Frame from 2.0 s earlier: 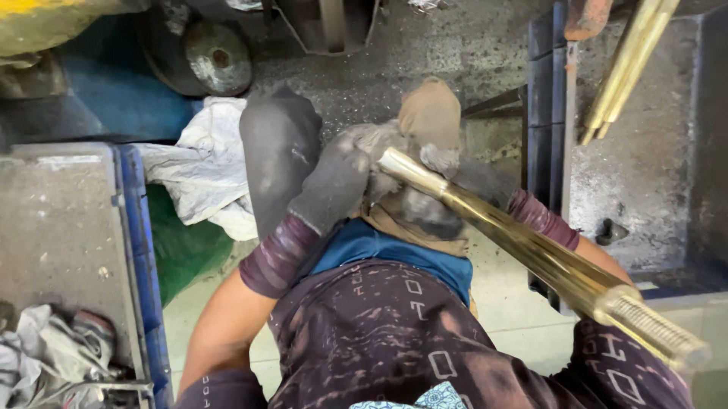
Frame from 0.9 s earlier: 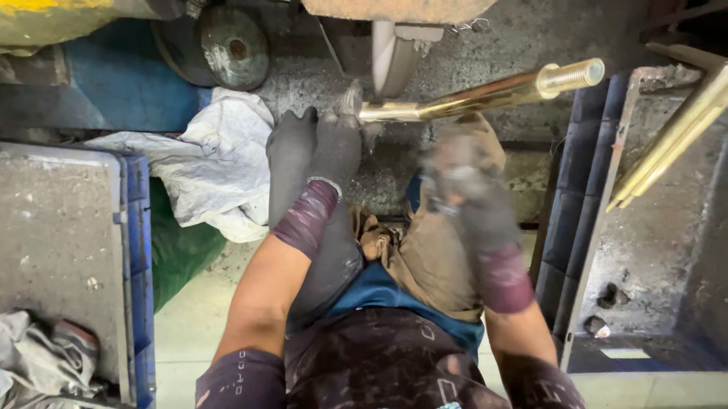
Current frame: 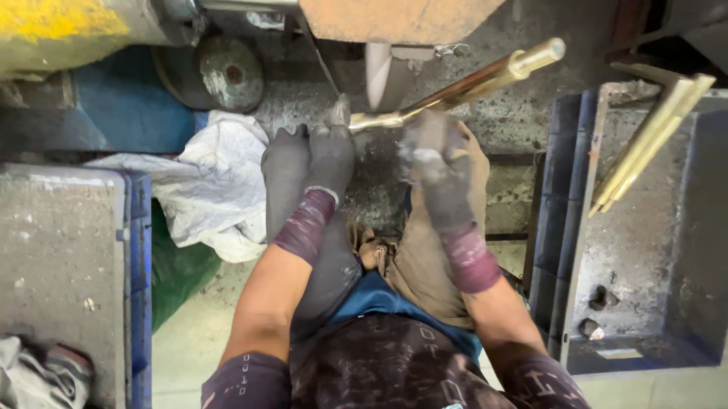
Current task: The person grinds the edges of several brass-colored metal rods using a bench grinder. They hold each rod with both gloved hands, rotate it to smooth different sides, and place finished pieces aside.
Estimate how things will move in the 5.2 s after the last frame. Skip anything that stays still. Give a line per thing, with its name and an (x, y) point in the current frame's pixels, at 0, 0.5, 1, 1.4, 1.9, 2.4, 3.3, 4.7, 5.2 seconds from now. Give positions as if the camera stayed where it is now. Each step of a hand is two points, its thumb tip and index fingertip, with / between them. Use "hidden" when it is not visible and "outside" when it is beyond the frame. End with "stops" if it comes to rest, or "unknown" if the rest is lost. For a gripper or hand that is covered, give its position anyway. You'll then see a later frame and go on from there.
L-shaped brass rod with threaded end: (461, 91) (439, 123) (517, 171) (559, 235) (496, 156) (479, 100) (441, 77) (412, 86) (401, 98)
reddish polishing compound bar: (432, 136) (660, 103) (604, 108) stops
left hand: (344, 138)/(341, 120) (345, 132)/(335, 131) (376, 188)/(371, 161) (375, 239)/(381, 214) (363, 203)/(339, 172) (351, 157)/(328, 126) (313, 138)/(330, 120) (340, 136)/(325, 107) (334, 137)/(309, 100)
right hand: (420, 150)/(416, 131) (637, 117)/(647, 106) (620, 180)/(624, 173) (448, 223)/(456, 202) (406, 172)/(408, 160) (394, 140)/(393, 131) (405, 115)/(429, 123) (410, 106)/(403, 106) (404, 111)/(398, 108)

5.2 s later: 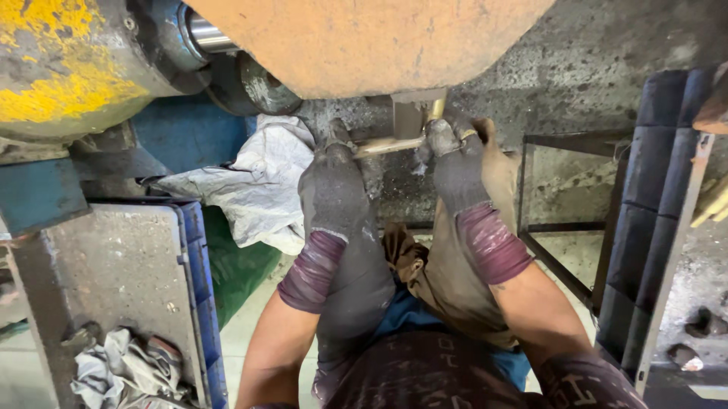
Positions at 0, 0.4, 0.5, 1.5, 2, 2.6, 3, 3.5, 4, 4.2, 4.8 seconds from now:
L-shaped brass rod with threaded end: (435, 111) (455, 99) (459, 95) (448, 112) (454, 95) (421, 137) (457, 96) (433, 119) (435, 109) (446, 103) (440, 116)
left hand: (360, 163)/(330, 126) (369, 155)/(357, 139) (370, 157)/(361, 146) (361, 157)/(360, 135) (370, 142)/(369, 132) (356, 153)/(354, 132) (367, 148)/(369, 128) (351, 153)/(351, 132) (352, 150)/(350, 126) (348, 150)/(346, 129) (352, 154)/(340, 129)
right hand: (439, 125)/(433, 118) (455, 123)/(452, 116) (459, 124)/(457, 120) (452, 121)/(450, 111) (456, 116)/(471, 106) (448, 121)/(456, 119) (465, 115)/(485, 110) (447, 116)/(438, 121) (447, 113)/(444, 113) (443, 127)/(434, 128) (448, 135)/(467, 127)

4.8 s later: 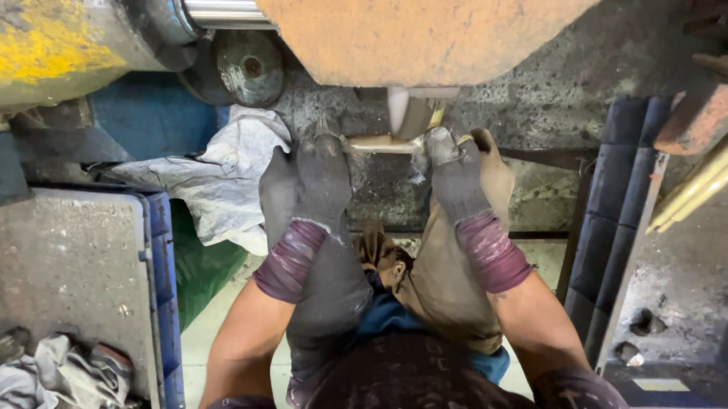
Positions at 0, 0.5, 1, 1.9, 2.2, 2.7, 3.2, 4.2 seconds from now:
L-shaped brass rod with threaded end: (433, 119) (410, 143) (451, 115) outside outside outside (528, 244) (497, 125)
left hand: (343, 154)/(331, 127) (336, 146)/(339, 125) (348, 161)/(344, 135) (518, 297)/(558, 293) (527, 302)/(566, 293) (433, 327)/(452, 303) (355, 183)/(343, 155) (331, 154)/(319, 143)
right hand: (442, 138)/(459, 133) (438, 143)/(436, 138) (452, 148)/(433, 159) (505, 385)/(528, 373) (524, 393)/(556, 386) (500, 340)/(524, 313) (463, 191)/(472, 158) (425, 152)/(436, 144)

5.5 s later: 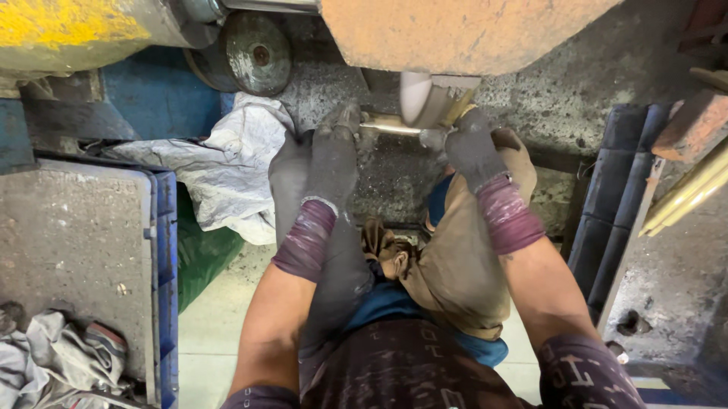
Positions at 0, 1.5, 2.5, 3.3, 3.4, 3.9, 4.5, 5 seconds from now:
L-shaped brass rod with threaded end: (455, 109) (444, 135) (435, 140) (495, 107) (493, 105) (493, 105) (501, 104) (501, 108)
left hand: (355, 107)/(369, 104) (363, 129)/(367, 117) (362, 135)/(364, 107) (380, 130)/(378, 106) (378, 128)/(374, 104) (371, 126)/(379, 121) (381, 134)/(385, 116) (370, 131)/(383, 156)
right hand: (423, 133)/(443, 126) (462, 135)/(463, 118) (442, 149)/(455, 125) (482, 138)/(480, 131) (479, 139)/(472, 129) (468, 143)/(463, 132) (484, 139)/(485, 137) (467, 155)/(479, 154)

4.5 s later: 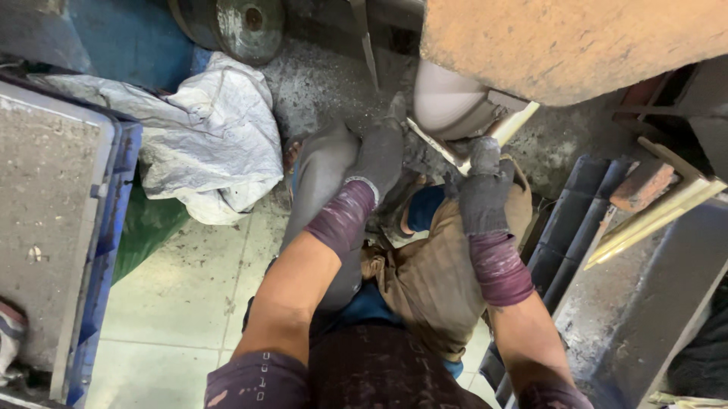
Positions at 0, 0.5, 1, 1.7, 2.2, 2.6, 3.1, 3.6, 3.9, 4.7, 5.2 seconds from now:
L-shaped brass rod with threaded end: (510, 125) (516, 128) (517, 136) (511, 135) (518, 129) (526, 131) (598, 360) (593, 341) (562, 225) (495, 148) (477, 149)
left hand: (393, 129)/(398, 113) (398, 122)/(400, 150) (397, 132)/(398, 127) (394, 135)/(398, 128) (394, 134)/(396, 130) (396, 144)/(408, 114) (463, 256)/(474, 241) (443, 225)/(462, 204) (403, 185)/(408, 173) (407, 149)/(415, 138) (401, 150)/(404, 140)
right hand: (486, 154)/(485, 152) (468, 165)/(477, 167) (471, 160)/(480, 161) (465, 158)/(476, 158) (475, 153)/(476, 157) (474, 161)/(473, 176) (575, 365)/(547, 336) (624, 382)/(588, 359) (595, 250)/(544, 232) (557, 119)/(543, 97) (525, 110)/(529, 96)

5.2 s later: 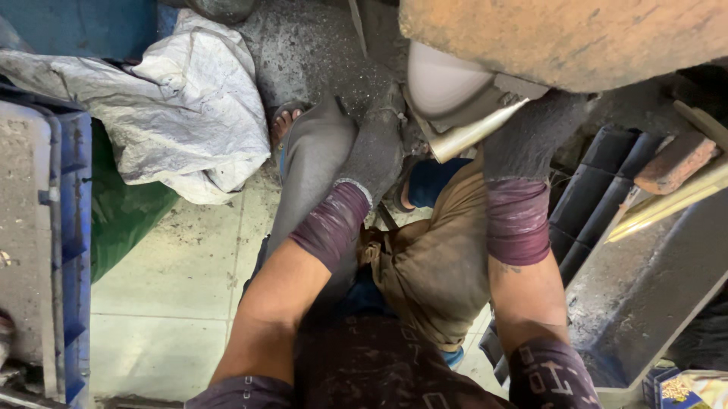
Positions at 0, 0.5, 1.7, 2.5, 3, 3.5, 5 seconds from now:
L-shaped brass rod with threaded end: (483, 126) (474, 120) outside (516, 376) (485, 352) (486, 197) (500, 184)
left hand: (393, 129)/(397, 116) (392, 122)/(396, 105) (500, 319)/(536, 309) (397, 342)/(420, 335) (458, 332)/(465, 316) (427, 163)/(424, 158) (461, 146)/(458, 139)
right hand: (544, 75)/(551, 56) (512, 64)/(541, 54) (523, 360)/(526, 342) outside (483, 342)/(489, 327) (502, 210)/(506, 196) (520, 184)/(522, 183)

